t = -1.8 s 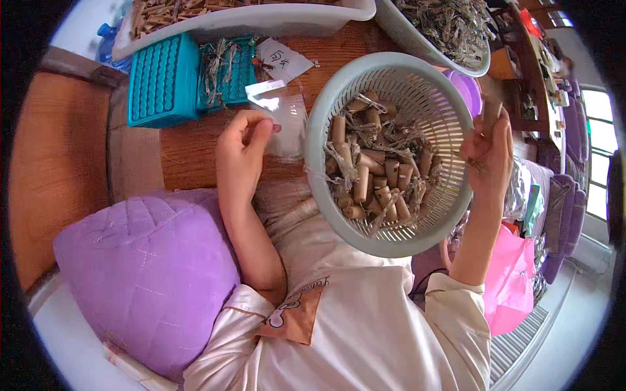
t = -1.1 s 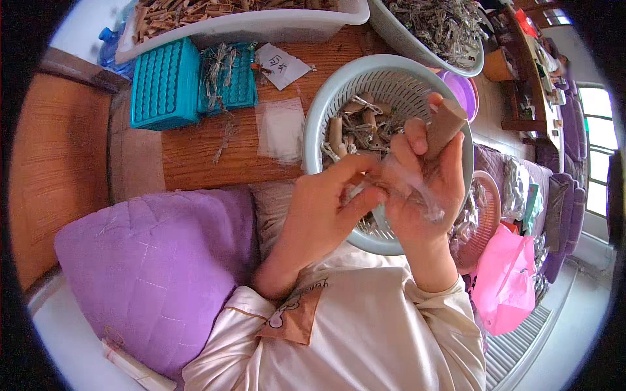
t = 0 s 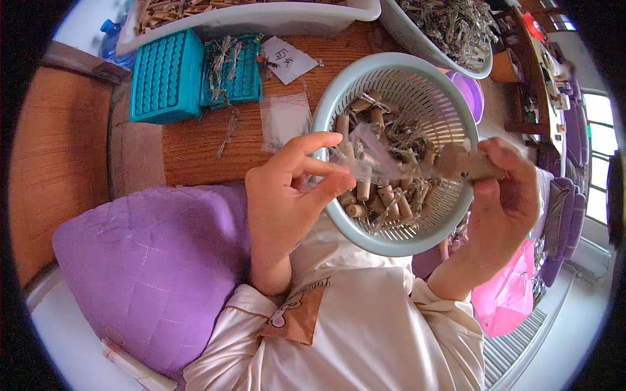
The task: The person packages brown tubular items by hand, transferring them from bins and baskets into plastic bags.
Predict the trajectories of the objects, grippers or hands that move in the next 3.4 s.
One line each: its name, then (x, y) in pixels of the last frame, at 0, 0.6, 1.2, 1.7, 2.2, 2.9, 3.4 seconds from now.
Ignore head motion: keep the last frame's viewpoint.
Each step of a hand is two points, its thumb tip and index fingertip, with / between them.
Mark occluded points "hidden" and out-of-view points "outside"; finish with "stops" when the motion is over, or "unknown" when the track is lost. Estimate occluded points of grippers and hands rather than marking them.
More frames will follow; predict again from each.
brown tube with string: (469, 164) (423, 156) (402, 178) (367, 193) (366, 186) (376, 195) (383, 202)
small clear plastic bag: (364, 156) (376, 169) (375, 181) (363, 191) (369, 172) (381, 188) (388, 199)
left hand: (353, 176)/(331, 140) (369, 199)/(350, 154) (373, 209)/(368, 161) (372, 217)/(365, 179) (377, 209)/(368, 154) (359, 181)/(367, 163) (254, 126)/(248, 118)
right hand: (477, 177)/(489, 151) (430, 173)/(455, 145) (422, 185)/(432, 150) (376, 206)/(391, 181) (387, 178)/(375, 154) (369, 192)/(368, 171) (406, 200)/(410, 182)

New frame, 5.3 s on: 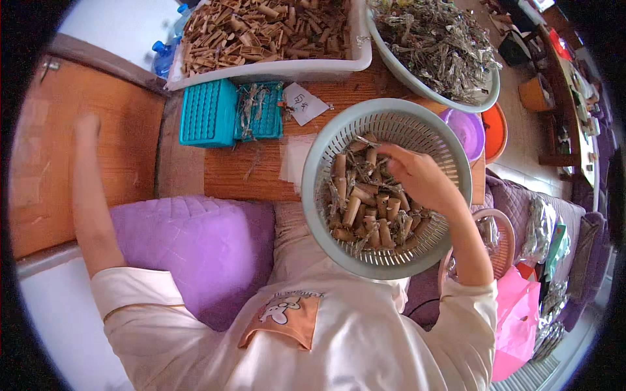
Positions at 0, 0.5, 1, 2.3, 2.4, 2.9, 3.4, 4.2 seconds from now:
brown tube with string: (371, 156) (448, 134) (444, 157) (388, 200) (411, 194) (423, 197) (425, 192) (431, 180)
small clear plastic bag: hidden hidden hidden hidden hidden (305, 153) (304, 156) (278, 148)
left hand: (112, 95)/(112, 85) outside (419, 225)/(416, 199) (361, 201)/(354, 193) (329, 171)/(321, 166) (303, 162)/(289, 153) (298, 164)/(284, 152) (276, 152)/(272, 146)
right hand: (399, 167)/(391, 158) (442, 160)/(436, 154) (451, 185)/(445, 168) (395, 211)/(393, 188) (414, 208)/(416, 184) (430, 205)/(429, 187) (438, 198)/(435, 181) (434, 189)/(443, 173)

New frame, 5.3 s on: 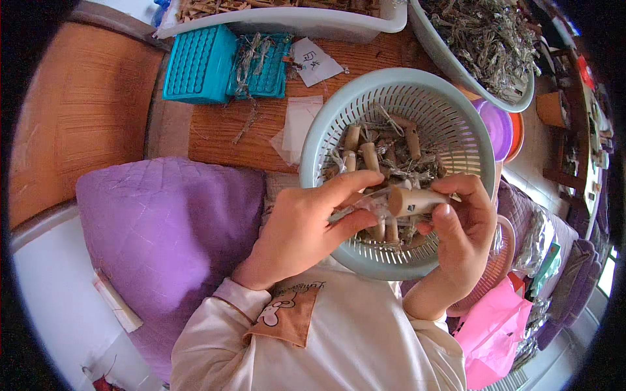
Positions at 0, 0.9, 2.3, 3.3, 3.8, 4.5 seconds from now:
brown tube with string: (417, 202) (388, 203) hidden (399, 232) (467, 248) hidden
small clear plastic bag: (370, 203) (381, 205) hidden (406, 225) (469, 243) hidden
left hand: (370, 218)/(371, 176) (387, 232)/(383, 184) (404, 198)/(419, 179) (390, 194)/(391, 189) (345, 188)/(350, 184) (284, 130)/(272, 124)
right hand: (438, 201)/(439, 187) (397, 213)/(407, 185) (424, 200)/(418, 171) (439, 225)/(416, 194) (510, 240)/(494, 235) (484, 187)/(483, 174)

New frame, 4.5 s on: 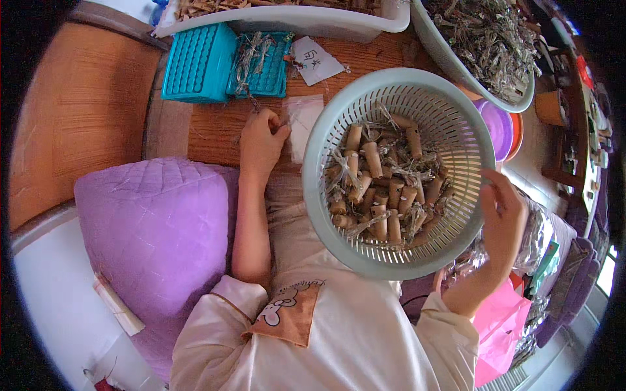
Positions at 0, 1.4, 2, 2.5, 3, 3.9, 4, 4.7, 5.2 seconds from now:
brown tube with string: (414, 143) (417, 193) (475, 218) (431, 211) (408, 214) (410, 199) (407, 199) hidden hidden
small clear plastic bag: (301, 125) (415, 222) (406, 197) (408, 198) (399, 216) (413, 190) (408, 189) hidden hidden
left hand: (288, 128)/(276, 122) (404, 216)/(398, 200) (399, 215)/(392, 171) (401, 230)/(398, 176) (402, 240)/(409, 190) (412, 216)/(408, 150) (414, 218)/(408, 151) (392, 175)/(400, 165) (391, 198)/(404, 189)
right hand: (487, 189)/(487, 176) (437, 205)/(432, 176) (479, 237)/(505, 216) (440, 222)/(456, 201) (419, 227)/(433, 196) (413, 213)/(413, 184) (428, 195)/(421, 172) (409, 206)/(409, 187) (405, 211)/(409, 187)

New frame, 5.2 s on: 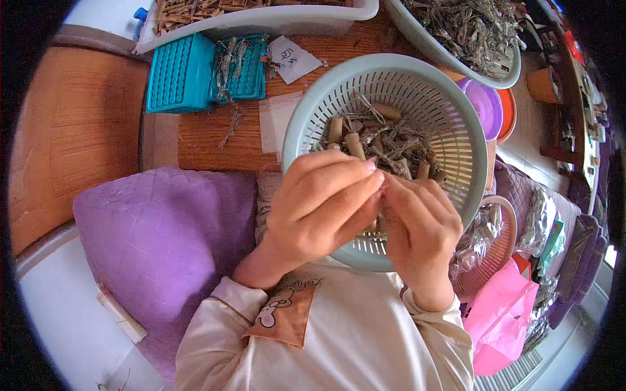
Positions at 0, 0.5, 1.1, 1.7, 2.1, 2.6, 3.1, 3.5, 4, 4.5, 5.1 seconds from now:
brown tube with string: hidden hidden (389, 214) (394, 226) (418, 243) (404, 241) hidden hidden hidden hidden hidden
small clear plastic bag: hidden hidden (397, 214) (407, 222) (424, 241) (411, 238) hidden hidden hidden hidden hidden
brown tube with string: (354, 146) (354, 146) (354, 146) (354, 146) (354, 146) (354, 146) (354, 146) (346, 141) (455, 126) (452, 154) (442, 152)
small clear plastic bag: hidden hidden hidden hidden hidden hidden (284, 121) (284, 121) (257, 121) (238, 135) (272, 111)
left hand: (367, 188)/(378, 177) (366, 186)/(367, 180) (338, 190)/(347, 197) (376, 175)/(369, 176) (363, 261)/(383, 199) (400, 214)/(385, 206) (267, 121)/(251, 129) (266, 126)/(255, 128) (257, 130)/(246, 117) (217, 131)/(227, 132) (252, 103)/(263, 100)
right hand: (386, 200)/(384, 174) (383, 206)/(380, 179) (445, 212)/(416, 196) (458, 194)/(443, 186) (491, 235)/(456, 239) (432, 233)/(431, 230) (499, 230)/(505, 212) (366, 176)/(355, 155) (471, 139)/(457, 116) (486, 165)/(462, 139) (474, 160)/(459, 144)

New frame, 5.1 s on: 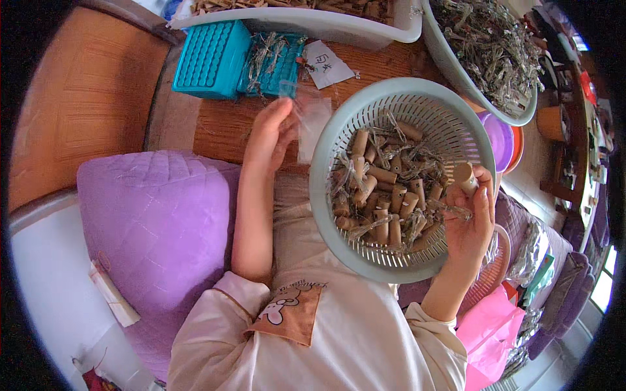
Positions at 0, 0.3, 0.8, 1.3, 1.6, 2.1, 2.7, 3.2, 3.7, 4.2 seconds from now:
brown tube with string: (467, 179) (466, 179) (472, 179) (421, 191) (484, 191) (446, 209) (404, 210) (403, 206) (412, 219) (420, 232)
small clear plastic bag: (303, 112) (298, 95) (349, 242) (409, 217) (394, 174) (402, 200) (394, 205) (407, 195) (413, 213) (419, 231)
left hand: (286, 101)/(296, 100) (281, 94)/(299, 97) (353, 222)/(379, 178) (393, 209)/(398, 196) (380, 200)/(374, 162) (384, 226)/(386, 181) (401, 227)/(404, 187) (408, 228)/(407, 174) (402, 214)/(420, 201) (328, 126)/(332, 124)
right hand: (487, 188)/(475, 172) (487, 189)/(475, 173) (501, 198)/(479, 170) (428, 204)/(427, 176) (483, 210)/(489, 185) (443, 225)/(467, 208) (406, 230)/(421, 192) (429, 201)/(416, 181) (406, 224)/(413, 207) (429, 228)/(433, 212)

